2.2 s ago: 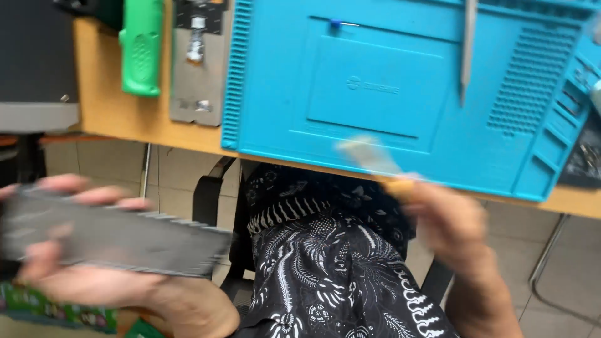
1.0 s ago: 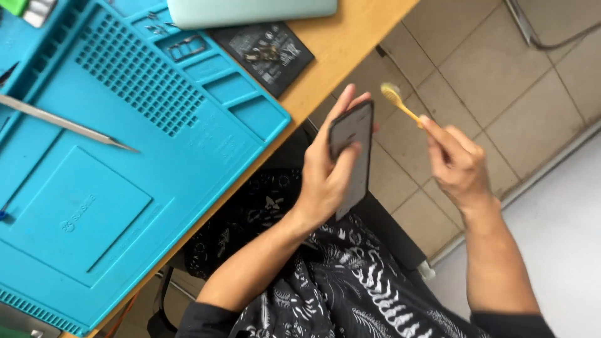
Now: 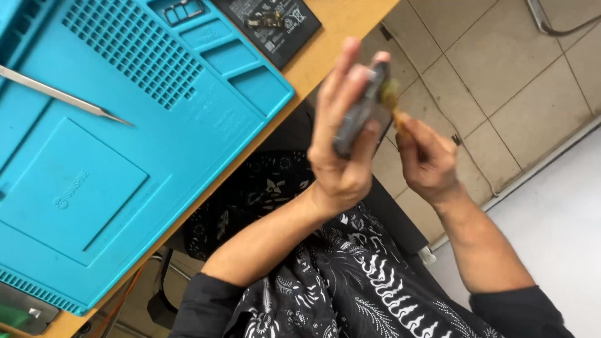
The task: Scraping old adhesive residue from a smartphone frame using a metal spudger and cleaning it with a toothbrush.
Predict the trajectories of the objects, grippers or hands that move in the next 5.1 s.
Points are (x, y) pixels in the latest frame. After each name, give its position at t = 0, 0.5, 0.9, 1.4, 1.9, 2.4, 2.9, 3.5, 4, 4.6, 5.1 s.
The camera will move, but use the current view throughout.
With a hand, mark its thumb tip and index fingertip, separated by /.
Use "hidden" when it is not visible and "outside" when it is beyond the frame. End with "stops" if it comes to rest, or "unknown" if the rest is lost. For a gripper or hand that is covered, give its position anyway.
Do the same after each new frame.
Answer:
smartphone frame with silver inner plate: (364, 115) (232, 219) (175, 302) (147, 329) (147, 268) (75, 291) (81, 279) (77, 281) (75, 282) (70, 251) (52, 258)
yellow toothbrush: (400, 124) (384, 164) (190, 192) (131, 231) (121, 188) (78, 63) (72, 92) (64, 136) (65, 189) (81, 154) (81, 154)
long metal tweezers: (54, 94) (54, 94) (54, 94) (54, 94) (54, 94) (54, 94) (124, 93) (106, 181) (113, 234) (115, 152) (129, 220)
left hand: (361, 116)/(350, 76) (169, 248)/(119, 187) outside/(73, 307) outside (133, 304)/(119, 289) (67, 287)/(88, 280) (72, 274)/(96, 276) (66, 275)/(92, 278) (61, 278)/(90, 279) (63, 261)/(64, 242) (51, 288)/(49, 285)
right hand: (409, 140)/(407, 122) (346, 202)/(373, 185) (254, 222)/(268, 198) (223, 240)/(232, 220) (192, 223)/(207, 203) (131, 64)/(92, 40) (133, 74)/(146, 63) (148, 184)/(183, 181) (158, 233)/(185, 223) (153, 136)/(181, 148) (172, 192)/(166, 172)

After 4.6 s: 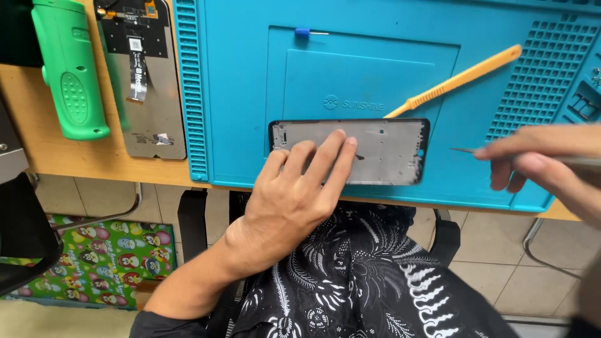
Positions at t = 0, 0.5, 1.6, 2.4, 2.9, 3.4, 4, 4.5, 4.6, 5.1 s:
smartphone frame with silver inner plate: (349, 152) (351, 151) (270, 178) (268, 170) (264, 170) stops
long metal tweezers: (540, 160) (529, 229) (432, 205) (416, 204) (395, 197) (399, 202) (389, 202) (378, 198) (381, 199) (374, 197)
left hand: (330, 152)/(350, 140) (316, 170)/(311, 163) (288, 173)/(294, 170) (294, 162)/(297, 159) (294, 163)/(296, 158) (292, 165)/(295, 159) (289, 165)/(292, 161) stops
right hand: (514, 152)/(475, 160) (507, 212)/(490, 183) (429, 198)/(411, 166) (389, 195)/(385, 186) (371, 185)/(360, 180) (371, 191)/(358, 178) (367, 189)/(351, 177) (354, 182)/(338, 169) (358, 185)/(341, 171) (352, 182)/(333, 170)

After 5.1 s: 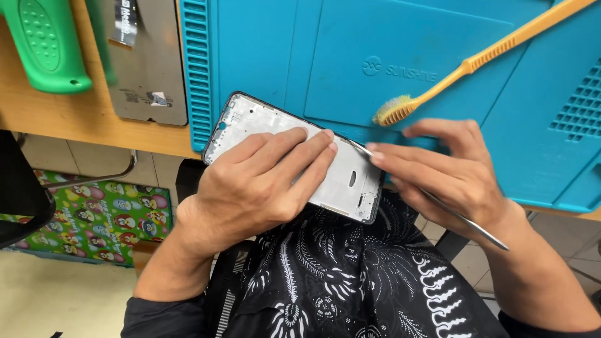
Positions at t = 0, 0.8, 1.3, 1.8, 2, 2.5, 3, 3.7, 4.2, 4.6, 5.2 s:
smartphone frame with silver inner plate: (294, 158) (293, 156) (290, 158) (297, 159) (300, 160) (307, 159) (306, 161) (309, 156) (311, 158) (304, 156) (300, 156)
long metal tweezers: (430, 195) (432, 188) (427, 192) (421, 180) (451, 186) (453, 152) (459, 141) (472, 161) (469, 167) (480, 195) (450, 202)
left hand: (323, 152)/(327, 146) (325, 147)/(324, 148) (319, 154)/(311, 165) (323, 151)/(315, 165) (328, 150)/(316, 168) (328, 151)/(322, 166) (329, 152)/(322, 168) (332, 145)/(319, 171) (337, 147)/(322, 169) (332, 147)/(322, 165) (328, 149)/(320, 165)
right hand: (393, 171)/(371, 156) (390, 171)/(373, 151) (390, 169)/(368, 153) (376, 154)/(354, 141) (393, 158)/(369, 147) (355, 139)/(348, 131) (349, 139)/(353, 138) (369, 148)/(370, 146) (372, 147)/(372, 145) (390, 175)/(399, 164) (377, 165)/(380, 161)

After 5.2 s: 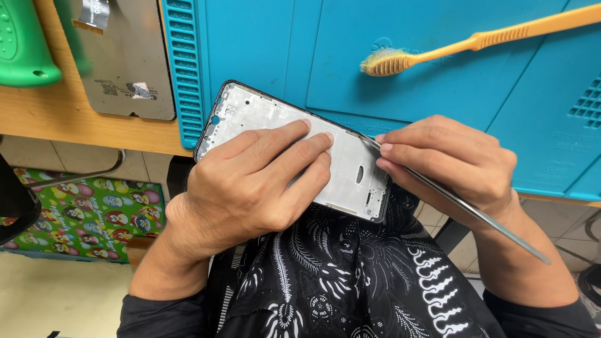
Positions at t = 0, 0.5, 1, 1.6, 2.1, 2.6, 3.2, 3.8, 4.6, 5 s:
smartphone frame with silver inner plate: (293, 152) (291, 151) (294, 150) (295, 155) (298, 155) (302, 156) (311, 150) (345, 162) (343, 161) (341, 157)
long metal tweezers: (460, 202) (456, 198) (447, 180) (440, 170) (498, 169) (447, 253) (403, 197) (466, 195) (553, 203) (546, 177)
left hand: (325, 144)/(316, 162) (323, 145)/(313, 163) (325, 146)/(320, 160) (320, 150)/(315, 163) (320, 188)/(325, 156) (351, 249)/(344, 247) (181, 137)/(177, 155) (171, 173)/(172, 184) (389, 187)/(390, 184) (381, 184)/(386, 181)
right hand: (378, 161)/(382, 156) (373, 158)/(377, 153) (355, 143)/(355, 139) (333, 136)/(335, 131) (413, 167)/(408, 148) (406, 259)/(367, 241) (341, 210)/(384, 196) (406, 216)/(445, 191) (490, 180)/(487, 159) (498, 173)/(507, 156)

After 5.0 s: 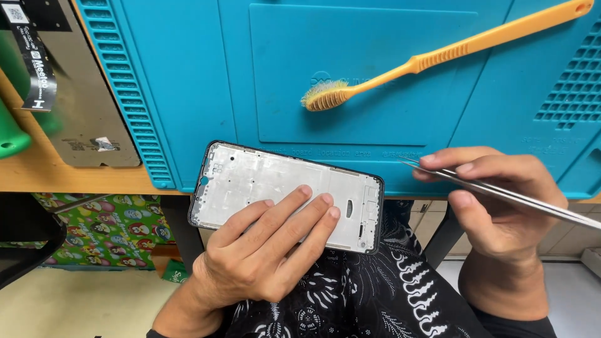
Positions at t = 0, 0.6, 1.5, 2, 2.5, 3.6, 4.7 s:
smartphone frame with silver inner plate: (286, 197) (287, 200) (286, 272) (245, 269) (237, 266) (249, 273) (387, 179)
long metal tweezers: (502, 193) (493, 200) (404, 195) (418, 222) (414, 230) (403, 250) (596, 83)
left hand: (326, 222)/(334, 215) (332, 227)/(333, 223) (272, 253)/(289, 241) (251, 254)/(274, 244) (249, 245)/(263, 244) (274, 247)/(274, 250) (399, 130)/(405, 129)
right hand: (457, 191)/(464, 172) (450, 177)/(451, 167) (350, 164)/(339, 161) (363, 201)/(357, 182) (351, 200)/(344, 192) (332, 211)/(321, 206) (551, 44)/outside

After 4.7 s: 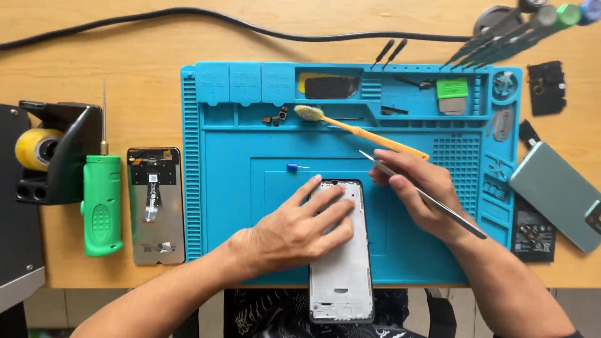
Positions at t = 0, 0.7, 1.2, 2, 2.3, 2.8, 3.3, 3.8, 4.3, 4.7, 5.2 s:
smartphone frame with silver inner plate: (340, 251) (327, 240) (327, 243) (327, 241) (327, 240) (328, 241) (330, 244) (329, 240) (332, 242) (342, 244) (345, 245)
long metal tweezers: (424, 195) (439, 207) (437, 211) (428, 205) (435, 211) (426, 206) (432, 196) (445, 186) (433, 176) (436, 183) (436, 178)
left hand: (341, 221)/(345, 222) (332, 223)/(350, 212) (330, 223)/(351, 214) (333, 221)/(350, 208) (332, 217)/(350, 207) (331, 218)/(350, 208) (332, 215)/(351, 206) (334, 215)/(352, 208) (336, 216)/(353, 207) (346, 216)/(356, 207) (353, 213)/(358, 210)
right hand: (397, 180)/(378, 157) (381, 192)/(371, 189) (380, 195)/(370, 189) (383, 193)/(369, 177) (381, 194)/(370, 186) (376, 191)/(364, 183) (379, 185)/(368, 180) (382, 179)/(372, 179) (370, 174)/(362, 175) (375, 175)/(371, 177) (375, 175)/(374, 177)

